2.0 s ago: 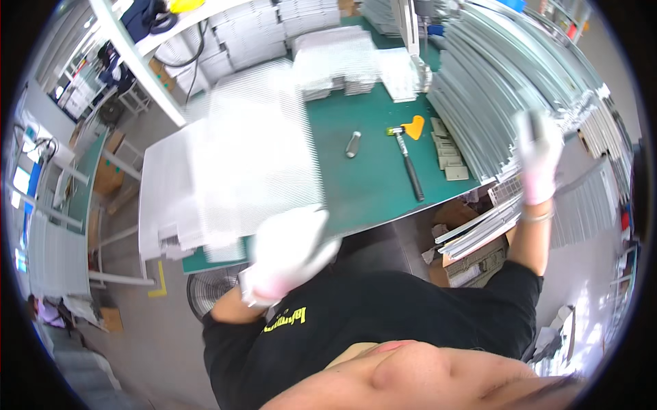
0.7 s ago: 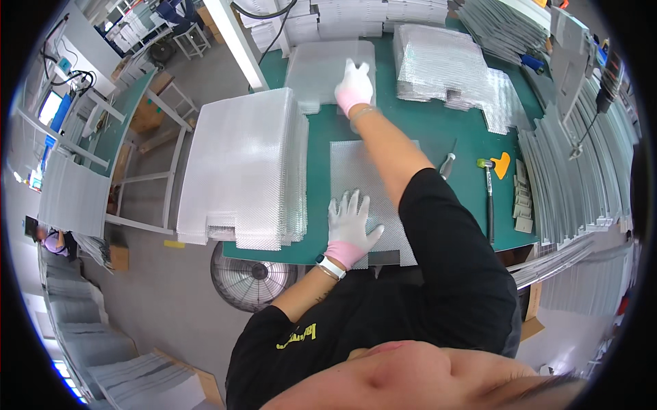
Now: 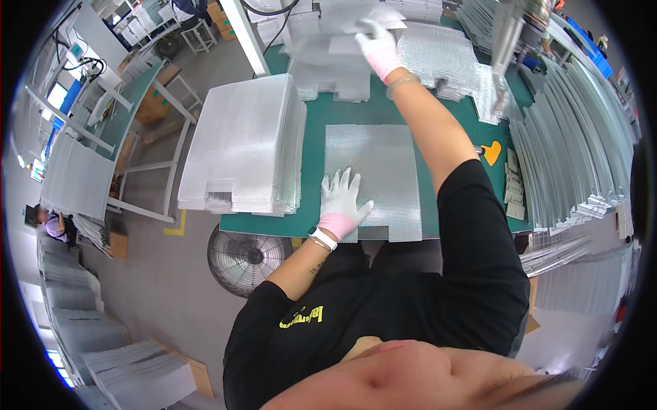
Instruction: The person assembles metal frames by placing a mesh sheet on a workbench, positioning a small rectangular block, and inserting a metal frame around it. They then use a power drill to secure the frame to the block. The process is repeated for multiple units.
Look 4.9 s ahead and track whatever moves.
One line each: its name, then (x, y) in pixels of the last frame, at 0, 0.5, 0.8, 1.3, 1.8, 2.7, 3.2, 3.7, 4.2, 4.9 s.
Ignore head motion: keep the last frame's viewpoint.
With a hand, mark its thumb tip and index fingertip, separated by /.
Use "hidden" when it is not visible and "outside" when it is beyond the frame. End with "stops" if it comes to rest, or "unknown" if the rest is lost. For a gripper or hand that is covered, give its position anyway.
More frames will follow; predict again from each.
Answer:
notched metal mesh sheet: (334, 43) (334, 53) (331, 38) (370, 134) (377, 180) (385, 173) (378, 180) (370, 181) stops
notched metal mesh sheet: hidden hidden hidden (368, 114) (374, 178) (372, 159) (316, 150) (242, 139) stops
left hand: (369, 202)/(355, 173) (370, 201)/(355, 173) (371, 201)/(356, 173) (310, 197)/(304, 167) (339, 203)/(318, 174) (330, 203)/(300, 171) (250, 204)/(202, 180) (190, 177)/(161, 155) (338, 222)/(304, 194) (347, 208)/(320, 176)
right hand: (354, 42)/(354, 28) (353, 37)/(349, 19) (351, 35)/(348, 16) (442, 172)/(448, 143) (413, 222)/(432, 196) (431, 205)/(446, 170) (426, 195)/(430, 165) (394, 222)/(410, 187) (420, 204)/(444, 165) (414, 204)/(421, 177)

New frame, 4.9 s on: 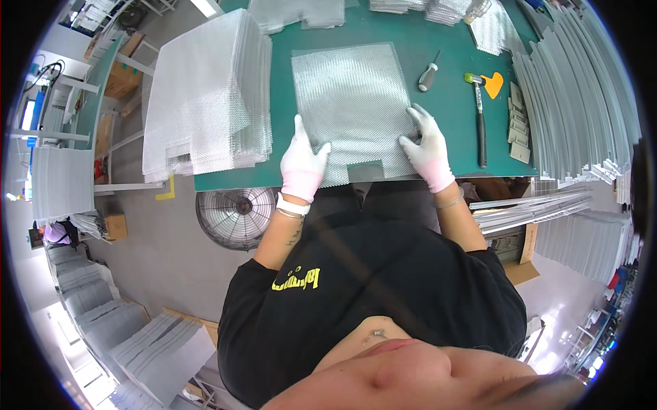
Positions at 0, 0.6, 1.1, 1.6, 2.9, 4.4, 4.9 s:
notched metal mesh sheet: (200, 92) (200, 92) (200, 92) (200, 92) (200, 92) (200, 92) (186, 84)
left hand: (328, 146)/(293, 115) (328, 148)/(294, 117) (326, 146)/(314, 116) (328, 148)/(307, 115) (337, 146)/(327, 118) (326, 143)/(317, 122) (309, 152)/(299, 129)
right hand: (404, 138)/(410, 107) (402, 139)/(404, 115) (453, 12)/(461, 6) outside outside (347, 126)/(346, 105) (208, 99)/(188, 65)

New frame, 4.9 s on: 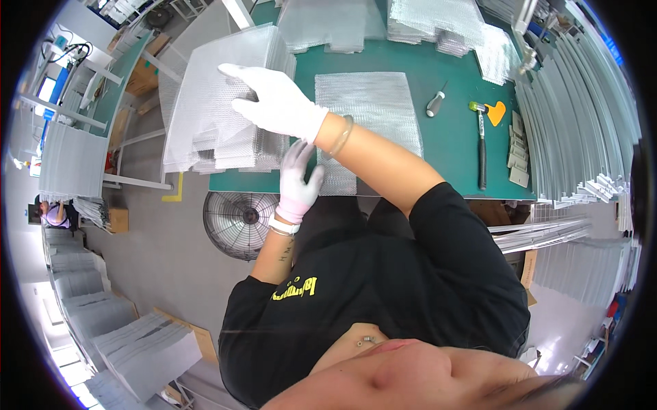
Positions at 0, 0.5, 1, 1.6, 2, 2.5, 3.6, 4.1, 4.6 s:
notched metal mesh sheet: (216, 87) (223, 80) (256, 80) (358, 113) (366, 115) (365, 131) (367, 126) stops
notched metal mesh sheet stack: hidden hidden hidden hidden hidden (494, 58) (490, 47) (508, 40) (377, 80)
left hand: (322, 165)/(315, 143) (254, 177)/(268, 137) (257, 164)/(252, 133) (295, 175)/(323, 155) (332, 172)/(310, 150) (335, 175)/(315, 154) (327, 173)/(319, 146) (352, 170)/(344, 140) (358, 142)/(350, 119)
right hand: (238, 102)/(224, 68) (298, 99)/(283, 60) (251, 98)/(238, 76) (421, 149)/(423, 119) (421, 165)/(422, 142) (409, 170)/(414, 149) (472, 69)/(486, 71) (503, 37)/(530, 42) (407, 168)/(443, 130)

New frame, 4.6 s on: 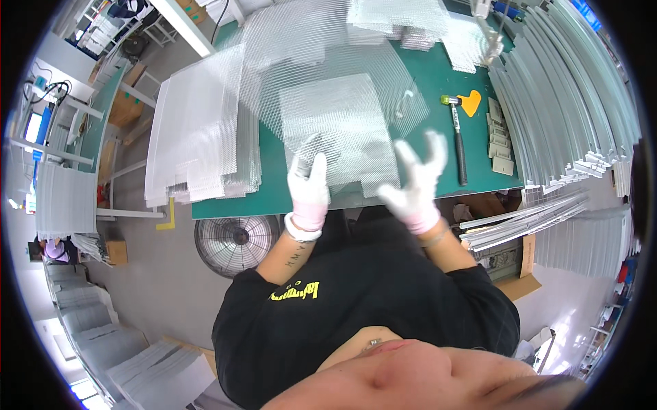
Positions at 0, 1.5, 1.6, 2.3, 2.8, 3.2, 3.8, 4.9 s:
notched metal mesh sheet stack: (334, 92) (339, 138) (339, 138) (338, 140) (338, 147) (338, 148) (338, 154) (334, 156)
small gray rectangular latch block: (500, 167) (500, 167) (497, 163) (337, 224) (332, 229) (349, 223) (352, 225) (346, 222)
left hand: (324, 157)/(315, 134) (317, 184)/(310, 158) (317, 184)/(310, 158) (311, 202)/(315, 195) (324, 213)/(332, 209) (326, 211)/(336, 212) (326, 218)/(336, 217) (340, 226)/(351, 224)
right hand: (379, 176)/(410, 134) (507, 170)/(502, 148) (507, 168)/(502, 146) (355, 224)/(343, 184) (349, 237)/(338, 200) (364, 220)/(356, 219) (363, 220)/(360, 219) (373, 211)/(366, 219)

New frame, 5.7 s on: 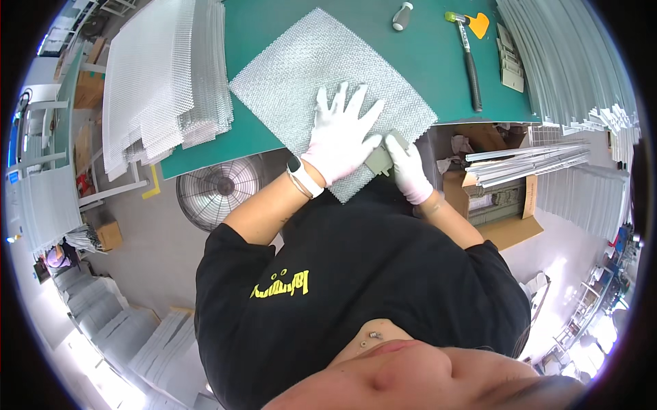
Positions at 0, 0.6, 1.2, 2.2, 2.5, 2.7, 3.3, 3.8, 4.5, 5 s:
notched metal mesh sheet stack: (331, 97) (336, 63) (330, 45) (330, 45) (330, 45) (330, 45) (312, 28) (315, 30) (318, 45) (329, 12)
small gray rectangular latch block: (384, 156) (350, 116) (343, 97) (343, 97) (343, 97) (343, 97) (314, 87) (320, 79) (334, 91) (355, 106)
bent aluminum frame strip: hidden hidden (507, 163) (365, 241) (362, 236) (370, 229) (391, 225) (404, 232) (371, 229) (368, 243)
left hand: (377, 138)/(382, 101) (355, 94)/(372, 69) (374, 184)/(382, 171) (274, 157)/(299, 171) (291, 171)/(280, 156) (347, 169)/(350, 155) (362, 68)/(377, 63) (383, 66)/(389, 62) (253, 108)/(251, 88) (278, 121)/(243, 90)
right hand: (389, 137)/(381, 142) (383, 160)/(379, 141) (445, 161)/(446, 159) (531, 57)/(516, 62) (429, 42)/(412, 40) (409, 67)/(398, 73) (409, 116)/(408, 87) (403, 122)/(400, 89) (389, 70)/(384, 65) (426, 87)/(419, 77)

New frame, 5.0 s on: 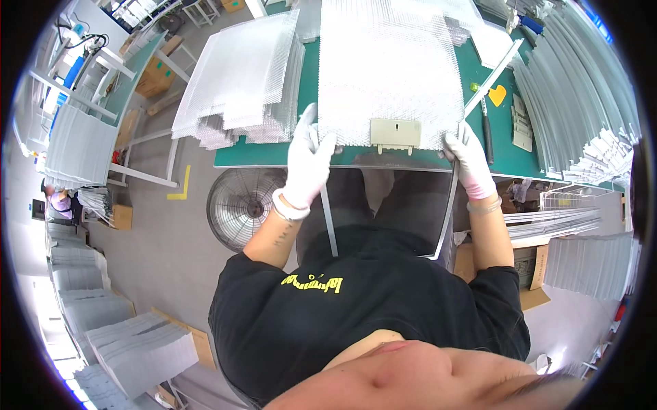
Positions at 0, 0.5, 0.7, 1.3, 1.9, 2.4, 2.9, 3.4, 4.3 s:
notched metal mesh sheet stack: (388, 67) (364, 24) outside outside outside (396, 32) (395, 71) (398, 74) (422, 213)
small gray rectangular latch block: (395, 133) (385, 142) (398, 95) (411, 62) (417, 64) (398, 109) (394, 130) (403, 122) hidden
bent aluminum frame strip: (385, 257) (397, 228) (402, 178) (399, 136) (405, 132) (393, 134) (392, 138) (400, 132) (396, 136)
left hand: (337, 135)/(315, 107) (274, 157)/(256, 133) (280, 110)/(259, 77) (338, 67)/(327, 47) (324, 34)/(317, 17) (340, 89)/(336, 72) (345, 115)/(341, 101) (330, 78)/(328, 53) (418, 164)/(422, 147)
right hand: (447, 132)/(444, 127) (459, 131)/(456, 89) (482, 83)/(477, 55) (473, 69)/(473, 55) (490, 48)/(493, 39) (457, 99)/(458, 77) (445, 119)/(447, 102) (483, 76)/(479, 61) (509, 239)/(514, 217)

